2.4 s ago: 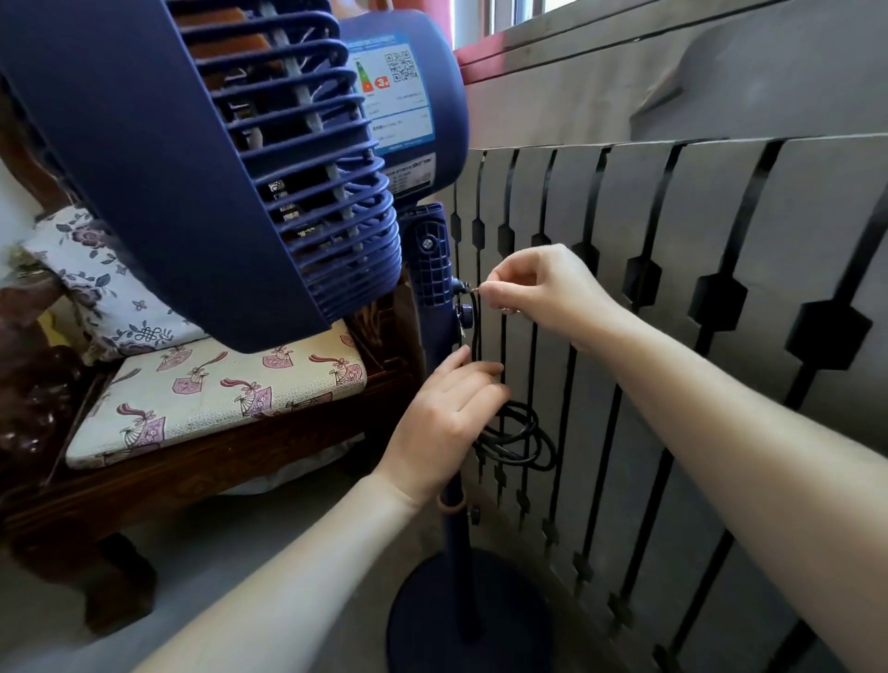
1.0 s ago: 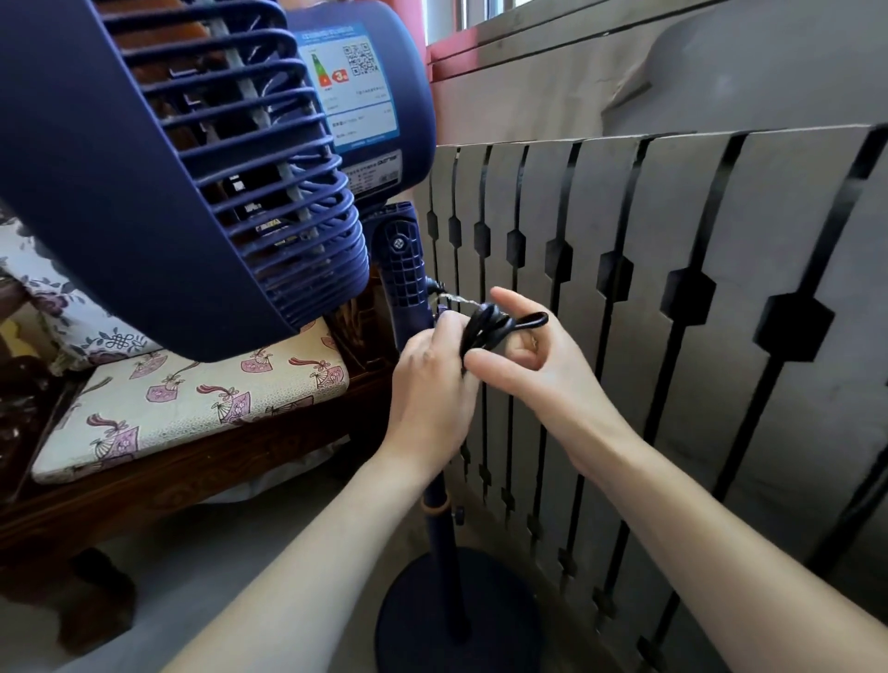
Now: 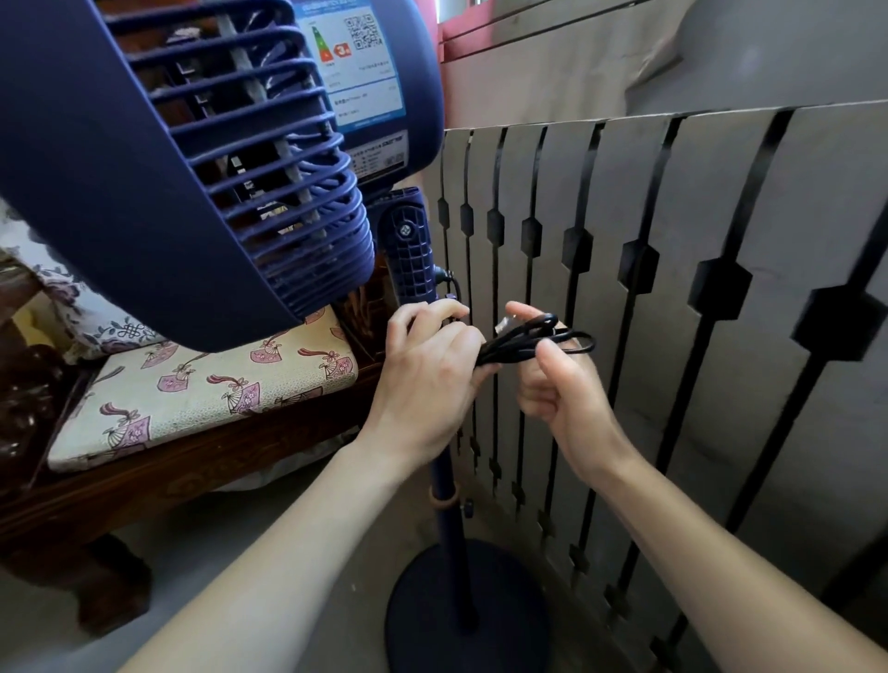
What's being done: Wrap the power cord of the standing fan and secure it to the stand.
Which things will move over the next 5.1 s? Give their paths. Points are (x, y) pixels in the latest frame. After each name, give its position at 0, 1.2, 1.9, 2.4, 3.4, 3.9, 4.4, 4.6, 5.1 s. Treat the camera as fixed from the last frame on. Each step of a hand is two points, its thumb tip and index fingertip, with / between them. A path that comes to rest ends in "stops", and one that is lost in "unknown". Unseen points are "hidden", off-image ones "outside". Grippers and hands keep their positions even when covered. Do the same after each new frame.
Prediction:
black power cord: (508, 344) (523, 332) (511, 340) (510, 358) (500, 359) (501, 355) (527, 343) (525, 343) (509, 356)
silver twist tie: (502, 325) (520, 330) (514, 324) (519, 355) hidden hidden (518, 362) (515, 369) (513, 353)
left hand: (490, 349)/(468, 356) (503, 349)/(501, 342) (509, 351)/(500, 343) (497, 355)/(497, 353) (502, 352)/(494, 359) (502, 358)/(500, 353) (500, 358)/(503, 351) (496, 360)/(501, 352) (490, 355)/(498, 357)
right hand: (529, 345)/(500, 311) (540, 367)/(551, 369) (535, 343)/(526, 351) (520, 332)/(526, 370) (513, 351)/(506, 355) (530, 365)/(514, 375) (531, 346)/(526, 370) (516, 347)/(517, 364) (541, 339)/(545, 362)

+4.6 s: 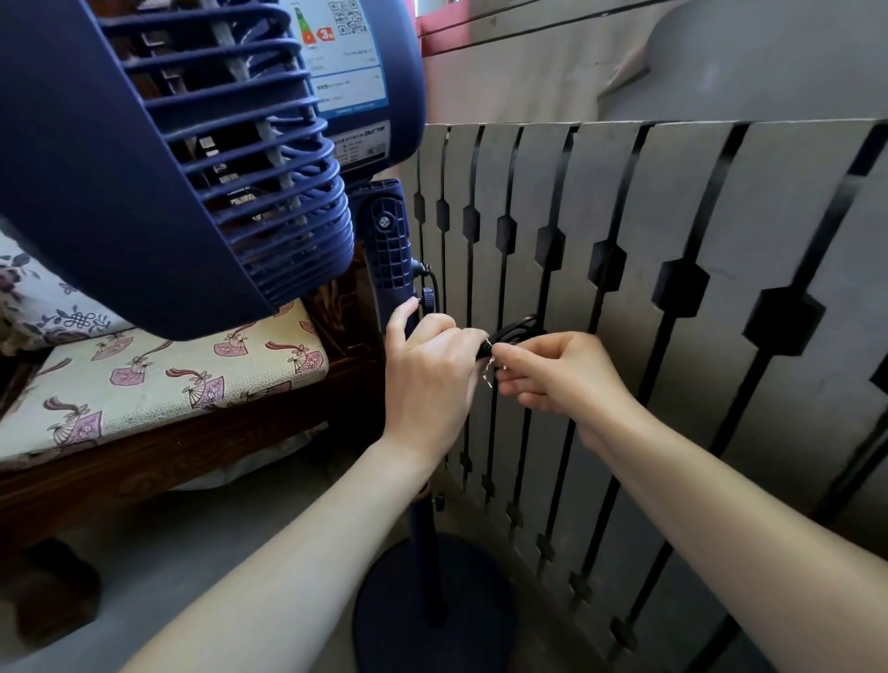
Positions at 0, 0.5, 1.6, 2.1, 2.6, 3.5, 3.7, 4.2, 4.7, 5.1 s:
black power cord: (499, 337) (484, 349) (502, 337) (502, 341) (485, 357) (479, 379) (468, 384) (444, 384) (437, 375) (409, 366)
silver twist tie: (490, 362) (488, 345) (489, 349) (490, 354) (481, 370) (472, 384) (464, 388) (446, 392) (457, 383) (433, 401)
left hand: (471, 353)/(476, 346) (465, 349)/(473, 350) (471, 352)/(476, 341) (468, 352)/(476, 350) (462, 353)/(471, 354) (455, 382)/(457, 356) (445, 386)/(441, 364) (422, 390)/(415, 355) (393, 366)/(383, 331) (396, 318)/(395, 299)
right hand: (491, 340)/(492, 356) (516, 333)/(519, 355) (493, 353)/(501, 347) (497, 355)/(507, 358) (504, 361)/(497, 374) (487, 394)/(482, 357) (483, 400)/(476, 366) (477, 400)/(465, 384) (476, 379)/(453, 335) (413, 368)/(409, 340)

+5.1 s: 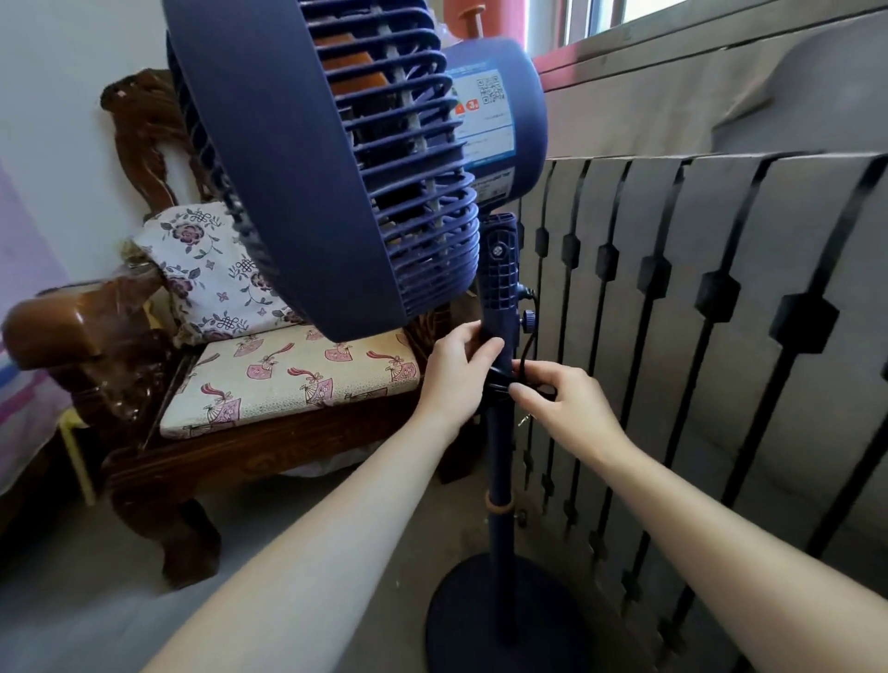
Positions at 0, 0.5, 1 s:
right hand: (510, 383)/(506, 357) (508, 382)/(499, 354) (531, 398)/(506, 353)

